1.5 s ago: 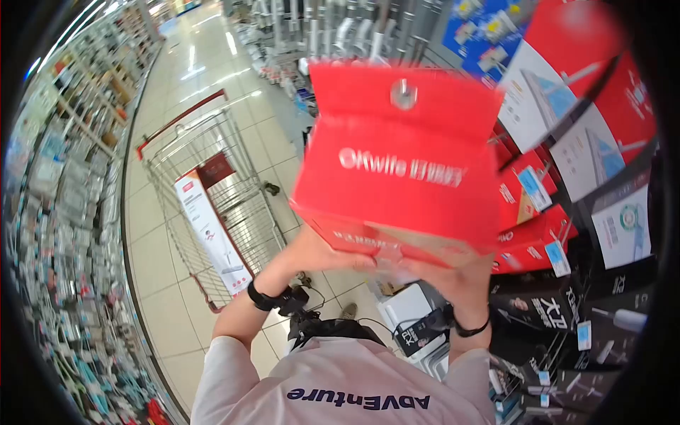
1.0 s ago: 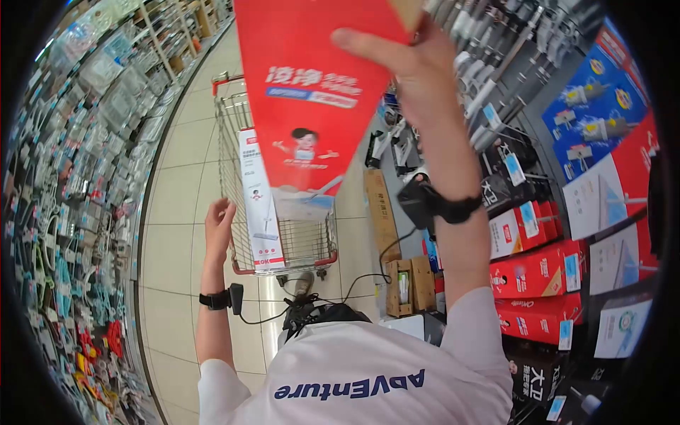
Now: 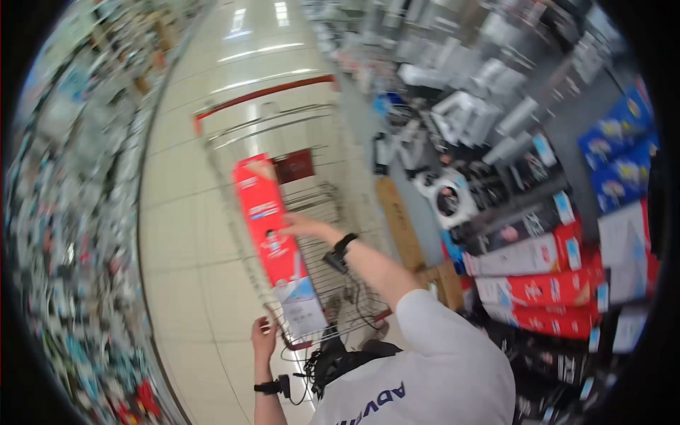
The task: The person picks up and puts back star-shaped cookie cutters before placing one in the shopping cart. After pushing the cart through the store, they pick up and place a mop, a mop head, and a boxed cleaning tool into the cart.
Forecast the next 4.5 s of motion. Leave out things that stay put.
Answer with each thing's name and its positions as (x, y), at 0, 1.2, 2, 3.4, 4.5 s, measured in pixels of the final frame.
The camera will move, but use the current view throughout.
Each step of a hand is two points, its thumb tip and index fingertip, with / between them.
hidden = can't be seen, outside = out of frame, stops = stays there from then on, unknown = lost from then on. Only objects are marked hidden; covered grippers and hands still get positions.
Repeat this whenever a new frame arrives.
slim black mop refill box: (510, 228) (499, 219) (488, 215) (324, 227) (297, 196)
left hand: (276, 324)/(266, 318) (372, 333)/(369, 324) (388, 329)/(384, 318) (345, 277)/(324, 259) (290, 309)/(256, 293)
right hand: (279, 234)/(276, 226) (530, 222)/(548, 227) (548, 215)/(552, 217) (369, 225)/(370, 214) (401, 253)/(402, 255)

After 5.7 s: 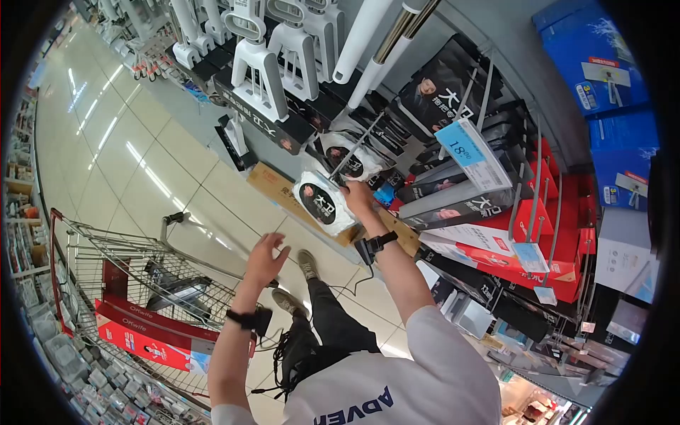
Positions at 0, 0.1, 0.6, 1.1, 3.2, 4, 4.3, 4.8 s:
round white mop head pack: (322, 203) (321, 209) (292, 274) (187, 360) (185, 389) hidden hidden hidden
left hand: (288, 249)/(282, 239) (300, 239)/(293, 226) (277, 282)/(274, 261) (155, 379)/(159, 374) (264, 386)/(250, 372) unknown
right hand: (341, 187)/(347, 189) (339, 192)/(346, 194) (319, 264)/(313, 259) (216, 385)/(175, 333) (383, 365)/(381, 348) unknown

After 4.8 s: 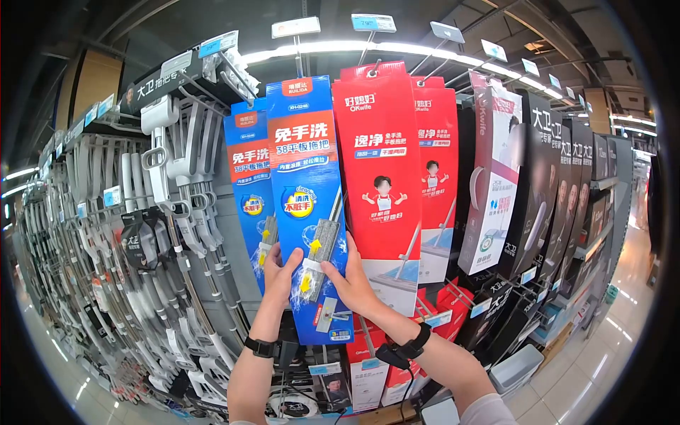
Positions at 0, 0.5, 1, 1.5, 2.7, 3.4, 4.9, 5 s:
blue flat mop box: (310, 210) (306, 218) (303, 216) (304, 206) (297, 190) (250, 205) hidden hidden
left hand: (300, 249)/(295, 242) (295, 252)/(293, 247) (295, 253)/(290, 244) (298, 248)/(288, 238) (306, 253)/(287, 239) (245, 294)/(199, 256) unknown
right hand: (324, 264)/(350, 234) (332, 269)/(353, 237) (327, 267)/(347, 236) (324, 260)/(341, 230) (327, 268)/(348, 231) (281, 309)/(319, 236) unknown

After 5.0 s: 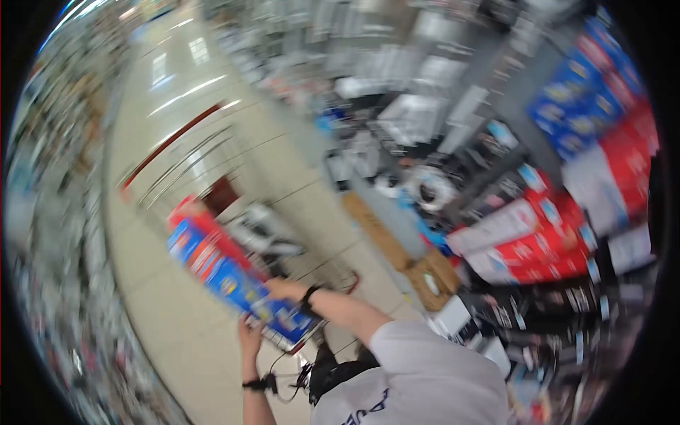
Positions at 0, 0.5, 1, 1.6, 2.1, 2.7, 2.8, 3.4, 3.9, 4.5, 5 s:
black David mop box: (563, 295) (563, 295) (563, 295) (563, 295) (563, 295) (563, 295) (563, 290) (559, 302) (558, 305) (556, 312) (557, 321)
wire shopping cart with red trim: (234, 223) (280, 251) (294, 279) (315, 292) (368, 323) (559, 359) stops
left hand: (263, 323)/(250, 314) (302, 334)/(293, 320) (318, 341)/(300, 322) (316, 341)/(305, 328) (355, 341)/(352, 326) (570, 304)/(573, 285) (575, 297)/(577, 282) (581, 294)/(580, 281) (578, 294)/(578, 282) (571, 302)/(571, 292) (572, 317)/(574, 305)
right hand: (267, 298)/(263, 290) (367, 308)/(365, 299) (429, 366)/(428, 357) (459, 395)/(458, 391) (501, 364)/(503, 358) (580, 308)/(587, 305) (577, 306)/(584, 301) (583, 308)/(583, 305) (585, 309)/(584, 306) (583, 322)/(584, 319) (580, 335)/(580, 329)

